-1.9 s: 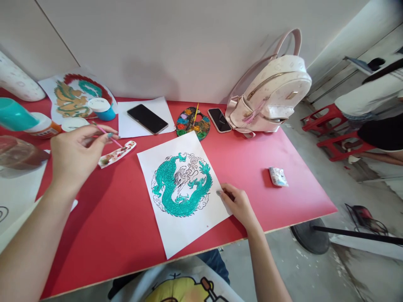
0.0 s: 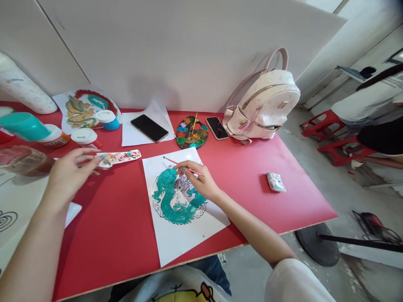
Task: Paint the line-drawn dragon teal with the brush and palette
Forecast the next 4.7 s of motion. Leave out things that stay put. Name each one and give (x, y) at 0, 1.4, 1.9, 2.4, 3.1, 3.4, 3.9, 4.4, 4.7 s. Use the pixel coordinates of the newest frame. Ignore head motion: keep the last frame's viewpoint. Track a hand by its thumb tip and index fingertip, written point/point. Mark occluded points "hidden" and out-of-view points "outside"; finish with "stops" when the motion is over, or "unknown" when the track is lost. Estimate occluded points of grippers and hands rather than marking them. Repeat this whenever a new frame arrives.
pink paintbrush: (183, 166) (186, 168) (187, 166) (187, 167) (187, 167) (186, 167) (182, 170) (164, 161) (150, 157)
paint-stained tissue: (120, 157) (135, 157) (122, 157) (121, 161) (128, 164) (131, 166) (130, 168) (133, 170) (132, 170)
left hand: (103, 159)/(100, 152) (130, 158)/(126, 150) (117, 154)/(109, 149) (111, 159)/(114, 155) (119, 161)/(124, 162) (121, 164)/(129, 163) (120, 164)/(122, 158) (127, 167)/(124, 167) (128, 167)/(124, 168)
right hand: (184, 168)/(174, 170) (186, 168)/(177, 171) (187, 168)/(178, 170) (187, 168)/(178, 170) (187, 168)/(178, 171) (187, 169)/(177, 171) (185, 170)/(175, 174) (165, 159)/(167, 165) (147, 153)/(151, 159)

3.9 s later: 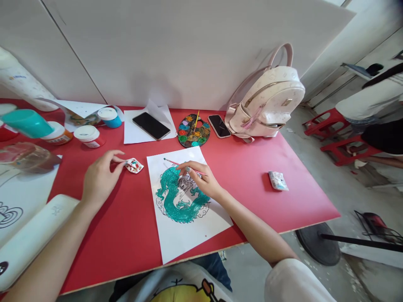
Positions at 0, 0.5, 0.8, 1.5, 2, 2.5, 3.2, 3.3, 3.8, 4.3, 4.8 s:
pink paintbrush: (184, 168) (166, 159) (152, 154) (151, 147) (152, 147) (149, 151) (144, 153) (143, 154) (140, 163) (143, 167) (141, 160)
left hand: (122, 162)/(124, 156) (129, 165)/(126, 165) (130, 165)/(126, 165) (130, 164)/(126, 165) (130, 165)/(126, 165) (127, 166)/(128, 165) (120, 166)/(124, 166) (121, 166)/(124, 166) (121, 166)/(123, 165) stops
right hand: (187, 168)/(176, 171) (167, 156)/(169, 162) (149, 151)/(153, 157) (144, 144)/(152, 149) (145, 137)/(157, 146) (140, 144)/(151, 152) (137, 153)/(145, 159) (135, 154)/(145, 160) (134, 162)/(135, 167) (136, 169)/(132, 171) (135, 158)/(136, 170)

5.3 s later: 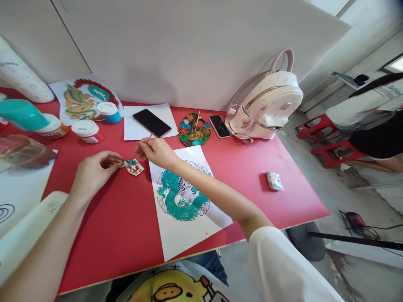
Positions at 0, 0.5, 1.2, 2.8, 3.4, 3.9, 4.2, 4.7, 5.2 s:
pink paintbrush: (143, 147) (152, 154) (147, 167) hidden (150, 165) (151, 163) (154, 157) (155, 152) (162, 149)
right hand: (137, 144)/(135, 157) (150, 153)/(143, 158) (144, 168)/(138, 173) unknown

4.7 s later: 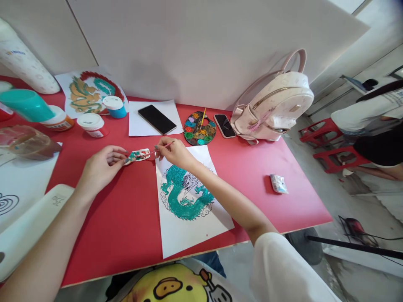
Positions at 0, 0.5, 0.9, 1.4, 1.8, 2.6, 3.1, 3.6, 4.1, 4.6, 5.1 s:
pink paintbrush: (159, 148) (168, 146) (167, 142) (166, 145) (162, 145) (164, 148) (160, 157) (161, 160) (163, 147) (169, 150) (173, 163)
teal dragon drawing sheet: (189, 195) (189, 195) (189, 195) (189, 195) (189, 195) (189, 195) (189, 195) (189, 195) (189, 195) (189, 195) (155, 223)
right hand: (154, 146)/(159, 152) (159, 140)/(162, 149) (165, 132)/(167, 142) (164, 135)/(166, 145) (156, 140)/(163, 146) (159, 147)/(160, 152) (163, 158)/(158, 163) (161, 162)/(157, 169) (153, 144)/(159, 153) (157, 145)/(162, 152) (169, 171)/(165, 167)

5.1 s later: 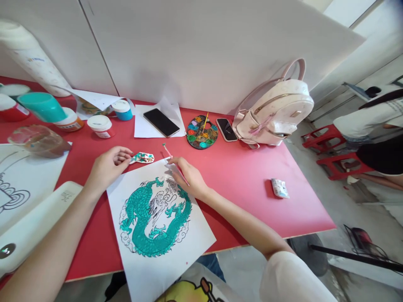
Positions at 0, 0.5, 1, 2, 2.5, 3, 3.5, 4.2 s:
pink paintbrush: (176, 164) (191, 174) (203, 176) (225, 177) (221, 138) (216, 134) (210, 132) (210, 132)
paint-stained tissue: (142, 158) (129, 152) stops
teal dragon drawing sheet: (157, 221) (157, 221) (164, 220) (188, 209) (180, 195) stops
left hand: (131, 159)/(130, 154) (113, 151)/(115, 147) (98, 213)/(100, 191) (158, 173)/(150, 157) (179, 177)/(183, 171) (256, 247)/(251, 253) (255, 234)/(255, 240) (256, 236)/(254, 241)
right hand: (172, 172)/(168, 167) (187, 182)/(183, 177) (199, 182)/(196, 176) (219, 181)/(221, 176) (225, 135)/(217, 136) (214, 131)/(208, 134) (212, 129)/(203, 133) (212, 129)/(204, 133)

